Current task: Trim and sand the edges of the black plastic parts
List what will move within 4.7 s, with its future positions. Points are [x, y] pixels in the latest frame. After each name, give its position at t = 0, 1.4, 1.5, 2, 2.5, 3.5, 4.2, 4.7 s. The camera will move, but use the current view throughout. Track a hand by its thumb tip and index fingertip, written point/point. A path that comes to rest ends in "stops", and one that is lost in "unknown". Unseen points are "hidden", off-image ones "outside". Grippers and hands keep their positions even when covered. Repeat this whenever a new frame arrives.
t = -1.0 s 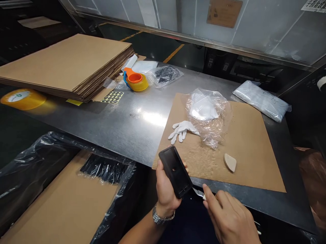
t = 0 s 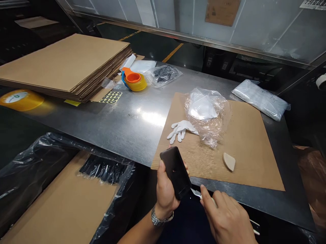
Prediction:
black plastic shell: [176, 173] [181, 170] [182, 170] [190, 175] [195, 183] [200, 191] [214, 185] [198, 173]
cream-handled utility knife: [202, 197] [204, 222] [204, 224] [218, 162] [225, 160] stops
left hand: [163, 159]/[177, 151] [170, 156]/[187, 159] [172, 153]/[189, 160] [187, 159]/[199, 169] [195, 168]/[200, 178] [193, 173]/[203, 178] [212, 187]/[214, 178] [186, 160]/[196, 158]
right hand: [206, 201]/[202, 187] [196, 205]/[194, 232] [198, 208]/[196, 232] [217, 163]/[214, 163] [185, 210]/[184, 189] [200, 197]/[206, 167] [218, 193]/[214, 167] [211, 199]/[213, 182]

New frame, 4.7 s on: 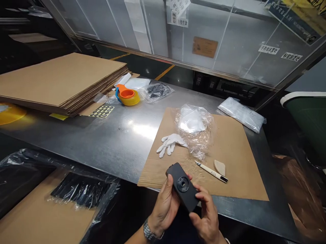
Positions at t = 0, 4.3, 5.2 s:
black plastic shell: [183, 186] [178, 216] [182, 190]
cream-handled utility knife: [211, 171] [204, 185] [209, 172]
left hand: [171, 173]/[182, 171] [180, 204]/[179, 181] [167, 187]/[164, 184]
right hand: [195, 212]/[197, 194] [202, 185]/[201, 180] [194, 197]/[191, 186]

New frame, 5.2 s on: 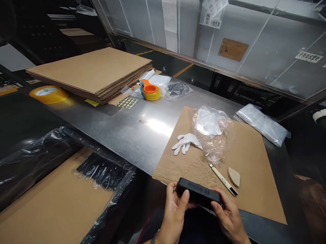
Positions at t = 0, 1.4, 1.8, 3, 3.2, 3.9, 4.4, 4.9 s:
black plastic shell: [199, 193] [198, 173] [198, 173] [198, 173] [198, 173] [199, 185] [194, 192] [185, 185]
small clear plastic bag: hidden hidden [210, 131] [219, 143] [214, 154] [182, 164] [184, 170] [181, 176]
right hand: [212, 202]/[209, 191] [206, 127]/[207, 125] [212, 128]/[212, 126] [221, 142]/[227, 148] [215, 147]/[221, 153] [202, 187]/[202, 189] [199, 191]/[198, 199] [195, 178]/[196, 189]

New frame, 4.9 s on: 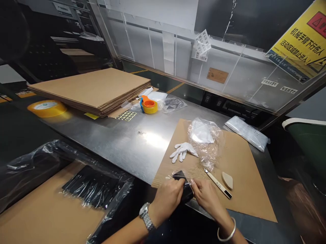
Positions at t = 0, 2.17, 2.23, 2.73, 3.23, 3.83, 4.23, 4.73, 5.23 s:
black plastic shell: hidden outside outside outside [211, 176] [210, 191] [209, 203] [201, 198] [201, 208]
beige sanding block: [227, 180] [227, 180] [227, 180] [227, 180] [226, 182] [203, 211] [213, 207] [214, 225] [203, 201]
right hand: [193, 180]/[194, 191] outside outside outside [222, 182]/[222, 171] [222, 218]/[212, 195] [220, 215]/[216, 190] [218, 233]/[213, 212] [209, 209]/[204, 191]

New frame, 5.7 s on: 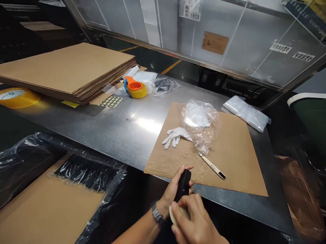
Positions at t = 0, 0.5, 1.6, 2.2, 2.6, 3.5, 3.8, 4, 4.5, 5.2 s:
black plastic shell: [183, 188] [182, 187] [177, 177] [169, 170] [167, 171] [166, 171] [166, 171] [165, 170] stops
cream-handled utility knife: [212, 166] [212, 166] [212, 171] [198, 189] [184, 208] [183, 207] [182, 207] [181, 207] [182, 206] [180, 208]
beige sanding block: [174, 216] [186, 211] [232, 164] stops
left hand: [184, 165]/[194, 166] [182, 164]/[188, 169] [168, 159]/[173, 152] [156, 156]/[163, 146] [155, 156]/[161, 146] [153, 158]/[161, 147] [153, 159]/[160, 147] [152, 159]/[159, 146] [149, 160]/[156, 147] [149, 162]/[155, 147]
right hand: [182, 217]/[173, 200] [189, 220]/[184, 210] [213, 172]/[210, 179] unknown

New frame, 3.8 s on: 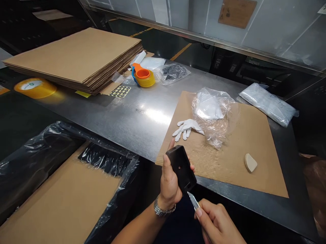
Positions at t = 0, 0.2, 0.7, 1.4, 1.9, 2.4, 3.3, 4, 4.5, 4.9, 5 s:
black plastic shell: [181, 169] [181, 169] [179, 168] [179, 170] [175, 170] [174, 171] [180, 169] [179, 172] [181, 173] stops
cream-handled utility knife: [197, 207] [197, 207] [198, 206] [195, 207] [199, 205] [195, 206] [209, 195] [207, 200] [207, 198] stops
left hand: [166, 154]/[172, 141] [165, 154]/[171, 140] [162, 155]/[168, 140] [162, 158]/[168, 141] [155, 160]/[160, 141] [150, 164]/[158, 143] [166, 153]/[172, 141] [165, 154]/[172, 141] [167, 154]/[173, 142] [172, 152]/[176, 142] [173, 152]/[178, 143]
right hand: [192, 207]/[201, 227] [192, 207]/[199, 226] [194, 207]/[195, 224] [190, 209]/[198, 229] [200, 212]/[195, 213] [205, 210]/[198, 198] [219, 205]/[209, 188] [210, 205]/[206, 188] [210, 203]/[206, 188] [214, 202]/[209, 194] [213, 201]/[209, 196]

